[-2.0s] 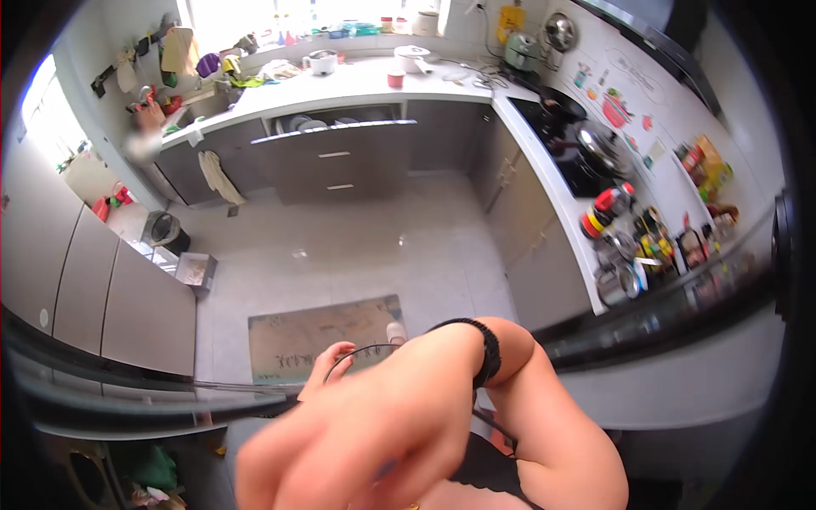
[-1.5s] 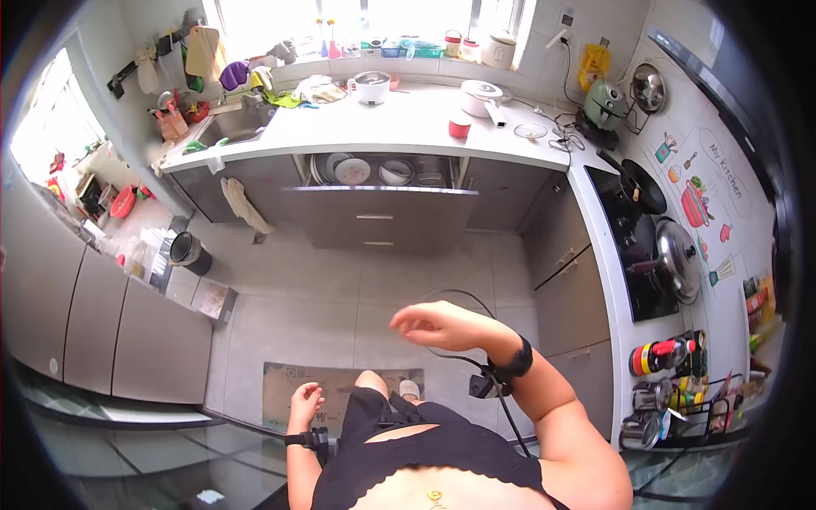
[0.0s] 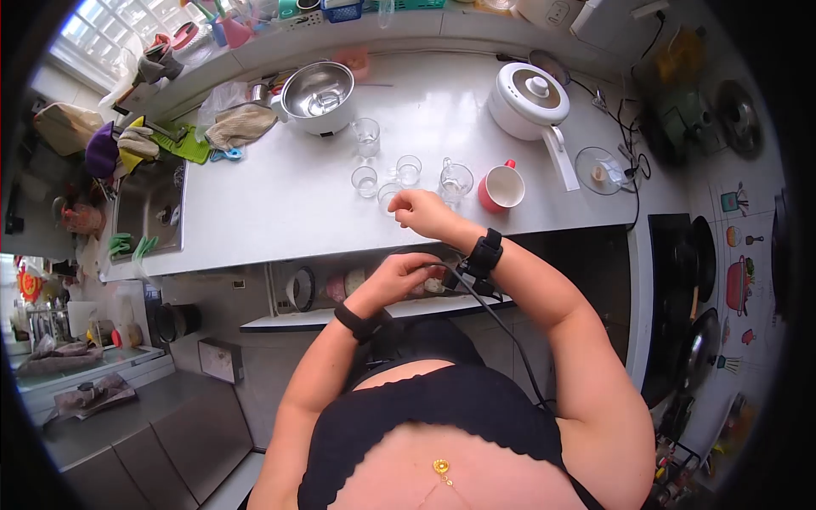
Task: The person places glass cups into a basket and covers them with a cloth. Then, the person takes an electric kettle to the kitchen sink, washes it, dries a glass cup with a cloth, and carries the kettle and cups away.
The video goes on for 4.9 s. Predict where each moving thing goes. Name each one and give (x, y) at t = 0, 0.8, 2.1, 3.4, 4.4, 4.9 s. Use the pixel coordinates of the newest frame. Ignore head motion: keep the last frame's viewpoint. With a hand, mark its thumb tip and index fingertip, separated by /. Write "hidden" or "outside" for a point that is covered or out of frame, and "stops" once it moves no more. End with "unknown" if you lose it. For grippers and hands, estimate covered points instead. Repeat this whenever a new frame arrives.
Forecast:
white pot with steel interior: (318, 98) (318, 98) (318, 98) (318, 98) (306, 148) (302, 159)
tall clear glass: (366, 136) (366, 136) (366, 136) (367, 138) (299, 138) (279, 166)
left hand: (430, 269)/(440, 266) (345, 294)/(354, 274) (302, 378)/(312, 372) (287, 136)/(280, 121) (293, 173)/(289, 186) (265, 176)/(254, 158)
right hand: (400, 210)/(393, 208) (493, 369)/(499, 347) (465, 400)/(455, 401) (379, 148)/(376, 145) (311, 145)/(312, 142) (304, 178)/(297, 174)

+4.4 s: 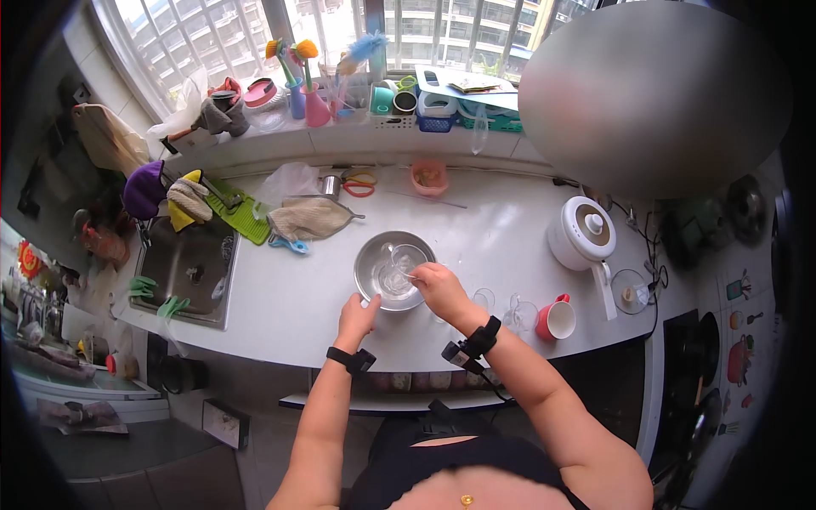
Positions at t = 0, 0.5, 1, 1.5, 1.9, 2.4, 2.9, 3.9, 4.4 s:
tall clear glass: (403, 269) (383, 295) (350, 290) (372, 300) (396, 273) (406, 284) (416, 280) (439, 269) (458, 292)
small clear glass: hidden hidden (387, 280) (396, 277) (406, 290) (407, 289) (442, 289) (448, 265) (452, 253)
pair of small clear glasses: (451, 314) (451, 314) (451, 314) (451, 314) (451, 314) (447, 313) (467, 335) (461, 313) (459, 261)
left hand: (379, 293)/(367, 302) (364, 301)/(356, 282) (341, 296)/(337, 298) (376, 274)/(381, 268) (392, 280)/(396, 286) (403, 282)/(395, 266) (456, 318)/(459, 302) (462, 308)/(469, 296) (464, 281)/(463, 271)
right hand: (414, 278)/(414, 275) (405, 312)/(399, 307) (387, 278)/(395, 252) (407, 254)/(400, 256) (453, 292)/(447, 289) (456, 323)/(452, 322) (475, 332)/(473, 334) (464, 314)/(462, 312) (510, 312)/(503, 294)

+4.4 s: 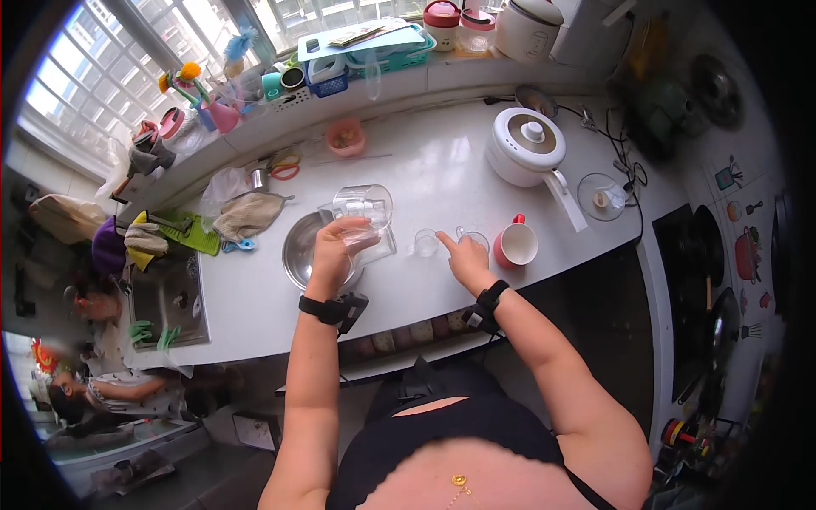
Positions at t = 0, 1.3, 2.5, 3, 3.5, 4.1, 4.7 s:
tall clear glass: (372, 245) (298, 244) outside outside outside hidden hidden
small clear glass: (362, 208) (300, 210) outside outside outside hidden hidden
pair of small clear glasses: (360, 214) (281, 226) outside outside hidden hidden hidden
small clear glass: (426, 242) (377, 282) outside outside hidden hidden hidden
clear glass mug with handle: (473, 244) (381, 242) outside outside hidden hidden hidden
left hand: (370, 233)/(365, 224) (297, 236)/(298, 224) outside outside outside unknown
right hand: (456, 249)/(443, 233) (383, 261)/(383, 260) outside outside unknown

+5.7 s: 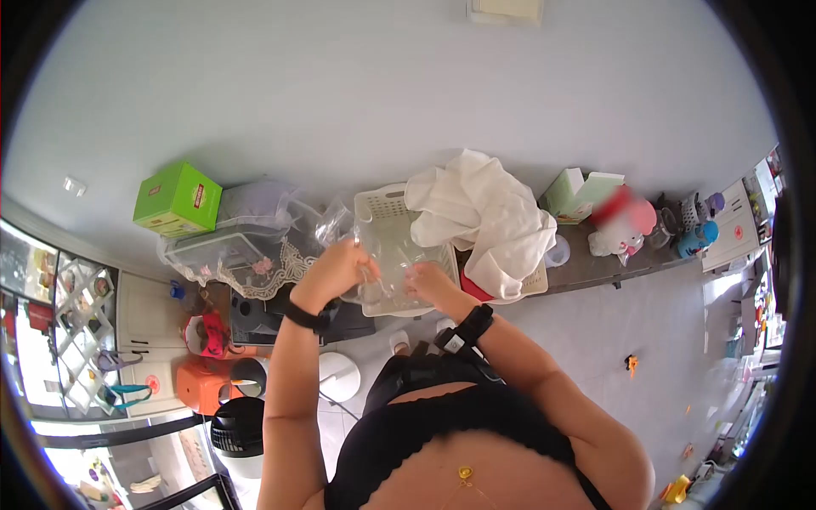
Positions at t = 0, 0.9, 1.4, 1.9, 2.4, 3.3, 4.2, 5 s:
large white cloth: (491, 217) (488, 208) (486, 223) (448, 181) (437, 172) (456, 261) (405, 309) (438, 241)
second white cloth: hidden hidden hidden (328, 250) (326, 280) stops
left hand: (365, 272)/(365, 268) (380, 249)/(400, 240) (447, 209)/(452, 184) (256, 184)/(275, 188) (238, 145)/(248, 134) (244, 260)/(257, 247) (242, 353)/(252, 347) (379, 352)/(378, 340)
right hand: (404, 282)/(402, 281) (522, 212)/(528, 212) (497, 163)/(489, 155) (659, 145)/(647, 134) (647, 113)/(633, 103) (683, 203)/(673, 186) (573, 244)/(574, 238) (455, 287)/(447, 285)

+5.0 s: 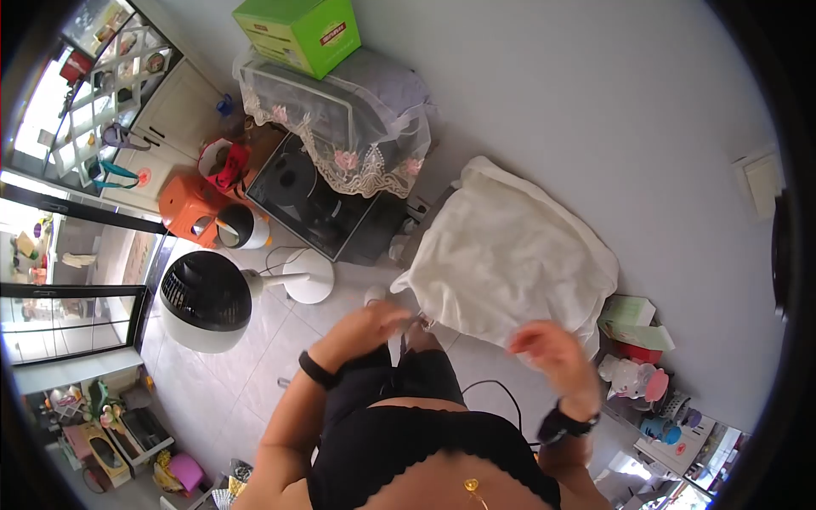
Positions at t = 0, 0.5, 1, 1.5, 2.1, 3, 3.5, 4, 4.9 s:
second white cloth: (400, 246) (400, 246) (400, 246) (410, 244) (357, 367) (591, 295) (446, 314) (546, 255) (457, 487)
black electric kettle: (294, 182) (294, 182) (294, 182) (294, 182) (294, 182) (286, 201) (289, 310) (295, 243) (281, 216)
left hand: (394, 323)/(402, 312) (308, 362)/(312, 350) unknown
right hand: (530, 345)/(520, 332) (386, 332)/(386, 332) unknown

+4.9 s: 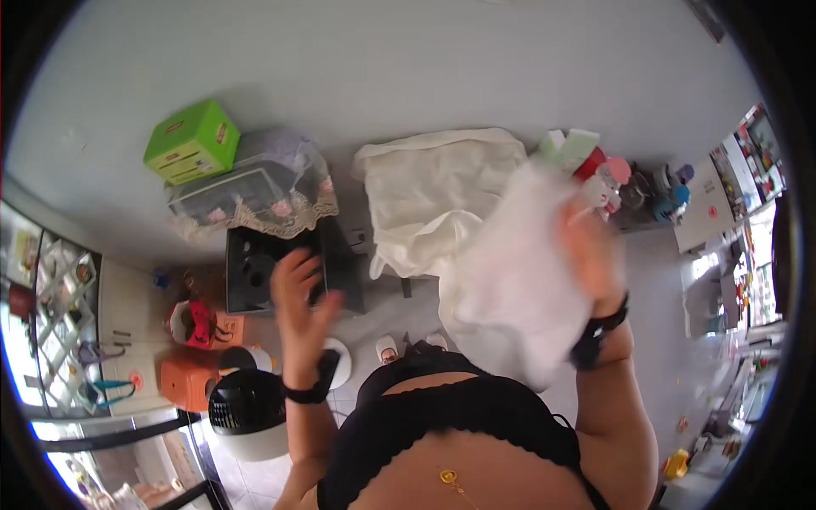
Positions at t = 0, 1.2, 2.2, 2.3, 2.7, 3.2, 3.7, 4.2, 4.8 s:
second white cloth: (516, 274) (475, 314) (449, 202) (449, 202) (449, 202) (449, 202) (449, 202) hidden hidden
black electric kettle: (261, 274) (261, 274) (261, 274) (261, 274) (273, 291) (354, 412) outside outside outside
left hand: (338, 300)/(303, 260) (390, 342)/(390, 329) (282, 313)/(266, 307) (290, 312)/(273, 310) (319, 314)/(317, 316) (395, 426)/(391, 421) outside outside outside
right hand: (571, 235)/(535, 212) (541, 299)/(536, 287) (512, 210)/(508, 200) (494, 230)/(489, 222) (409, 297)/(402, 292) (370, 263)/(359, 248) (293, 509)/(283, 491) outside outside

